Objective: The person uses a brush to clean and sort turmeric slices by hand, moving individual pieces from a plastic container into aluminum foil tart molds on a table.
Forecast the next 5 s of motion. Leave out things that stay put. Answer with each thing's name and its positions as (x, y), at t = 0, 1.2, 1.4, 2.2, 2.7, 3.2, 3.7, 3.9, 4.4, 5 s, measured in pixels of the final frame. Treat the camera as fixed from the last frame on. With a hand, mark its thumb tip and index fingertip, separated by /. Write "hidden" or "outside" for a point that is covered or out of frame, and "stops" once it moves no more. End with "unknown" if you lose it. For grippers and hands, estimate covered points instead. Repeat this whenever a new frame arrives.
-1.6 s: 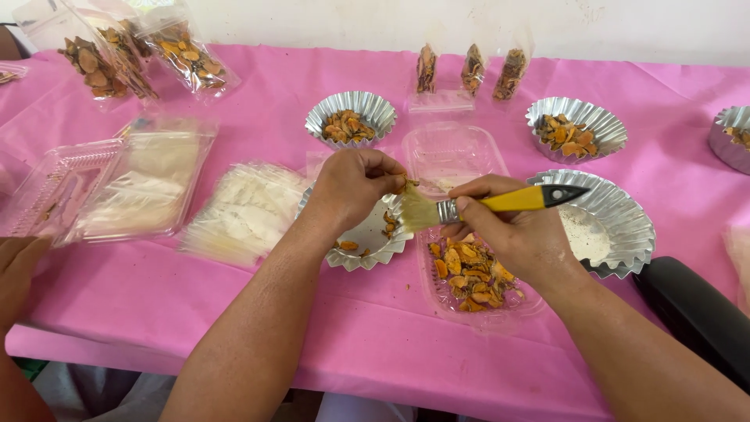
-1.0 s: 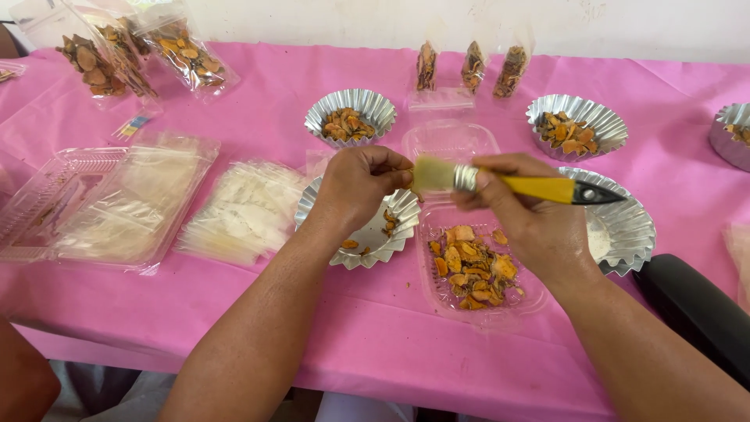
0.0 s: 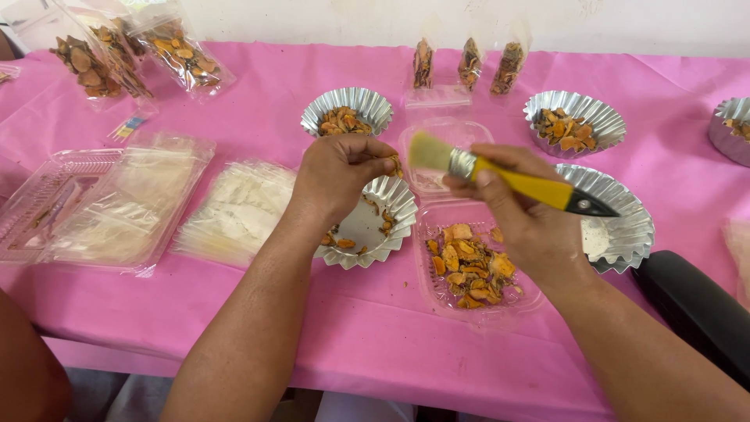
yellow-handled paintbrush: (511, 181) (531, 183) (550, 175) (465, 227) (566, 161) (552, 170) (537, 177) (534, 180) (476, 209) (536, 173)
dried turmeric slice: (396, 168) (402, 149) (407, 154) (407, 154) (458, 218) hidden hidden hidden hidden hidden
left hand: (396, 164)/(400, 157) (397, 155)/(402, 149) (400, 154)/(404, 148) (405, 153)/(401, 146) (457, 211)/(462, 211) (367, 205)/(373, 214) (353, 203)/(374, 203) (349, 203)/(365, 211) (390, 198)/(396, 193) (422, 214)/(432, 209)
right hand: (470, 180)/(459, 157) (496, 186)/(482, 157) (520, 170)/(522, 134) (446, 222)/(433, 196) (540, 147)/(543, 123) (525, 154)/(525, 129) (510, 163)/(512, 139) (508, 165)/(510, 142) (461, 208)/(444, 184) (511, 162)/(509, 142)

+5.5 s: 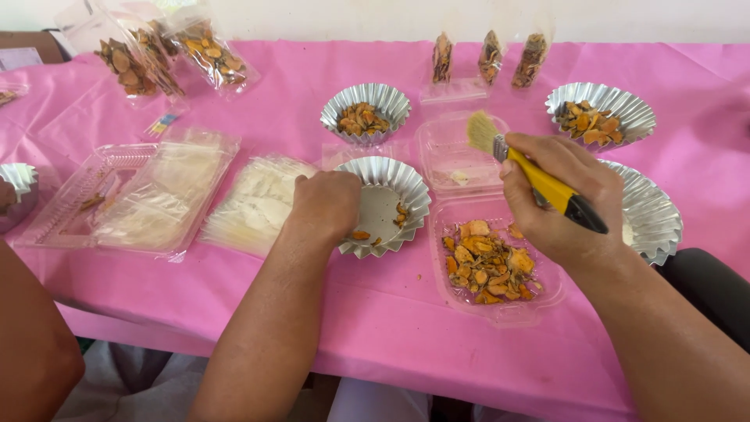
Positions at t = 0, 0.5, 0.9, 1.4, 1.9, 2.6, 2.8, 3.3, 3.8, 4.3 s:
yellow-handled paintbrush: (531, 171) (524, 178) (517, 187) (514, 194) (523, 180) (510, 173) (493, 191) (502, 191) (524, 193) (496, 198)
dried turmeric slice: hidden (385, 171) (420, 159) (425, 166) (420, 164) (430, 158) (450, 174) (465, 178) stops
left hand: (344, 215)/(349, 206) (378, 187)/(390, 169) (422, 173)/(420, 146) (422, 179)/(424, 146) (422, 182)/(423, 143) (434, 175)/(431, 121) (445, 185)/(448, 125) (455, 181)/(474, 138) (457, 182)/(494, 142) (464, 176)/(470, 161)
right hand: (508, 160)/(509, 141) (500, 173)/(492, 151) (484, 189)/(466, 176) (483, 195)/(469, 183) (492, 183)/(475, 167) (490, 173)/(472, 158) (457, 191)/(457, 182) (458, 187)/(465, 175) (475, 176)/(459, 185) (462, 187)/(458, 178)

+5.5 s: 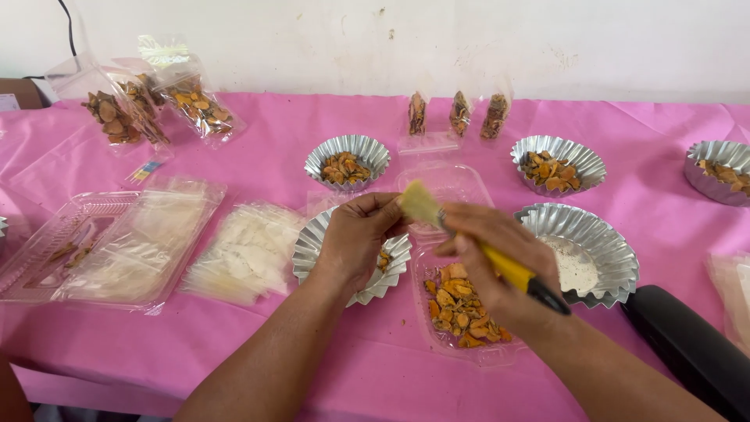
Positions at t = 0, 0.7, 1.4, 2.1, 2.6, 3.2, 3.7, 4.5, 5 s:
yellow-handled paintbrush: (483, 246) (532, 229) (532, 220) (525, 223) (521, 226) (469, 262) (485, 230) (481, 238) (520, 248)
orange turmeric slice: hidden hidden hidden hidden hidden (390, 218) (410, 219) (444, 227) (422, 212)
left hand: (405, 201)/(411, 200) (415, 204)/(419, 201) (450, 269)/(466, 250) (319, 274)/(331, 265) (327, 233)/(336, 235) (386, 215)/(384, 182) (406, 214)/(403, 180) (430, 216)/(445, 230) (418, 222)/(425, 212)
right hand: (458, 243)/(443, 227) (500, 225)/(491, 197) (502, 194)/(492, 191) (494, 198)/(485, 193) (491, 203)/(480, 201) (440, 259)/(425, 250) (455, 229)/(448, 216) (472, 227)/(459, 216) (490, 235)/(487, 214)

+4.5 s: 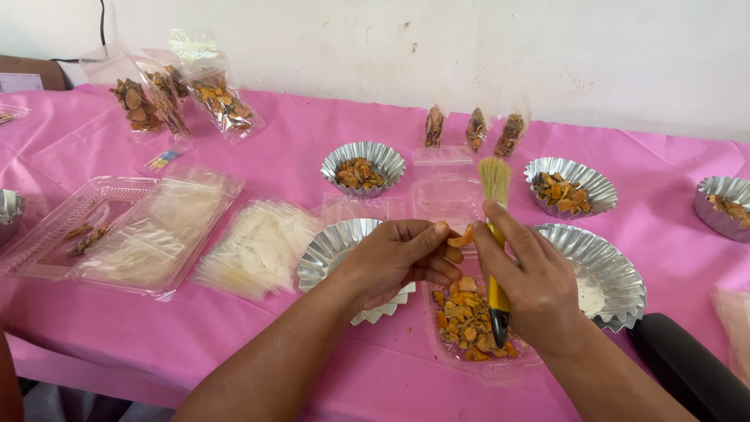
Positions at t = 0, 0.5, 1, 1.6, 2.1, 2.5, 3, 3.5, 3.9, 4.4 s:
yellow-handled paintbrush: (497, 252) (539, 264) (530, 257) (538, 236) (542, 238) (538, 241) (534, 244) (512, 246) (520, 243) (526, 239)
orange turmeric slice: (461, 239) (437, 223) (436, 224) hidden hidden hidden hidden hidden hidden hidden
left hand: (448, 227)/(461, 243) (434, 232)/(440, 223) (431, 231)/(440, 223) (469, 288)/(481, 272) (357, 274)/(368, 281) (379, 280)/(384, 289) (374, 268)/(372, 274) (410, 230)/(414, 239) (415, 228)/(417, 226) (415, 225)/(417, 224)
right hand: (488, 241)/(476, 229) (510, 250)/(508, 229) (498, 243)/(496, 226) (511, 220)/(517, 204) (515, 217)/(518, 206) (511, 219)/(515, 211) (506, 222)/(509, 215) (480, 245)/(475, 223) (484, 237)/(477, 211) (488, 231)/(482, 207)

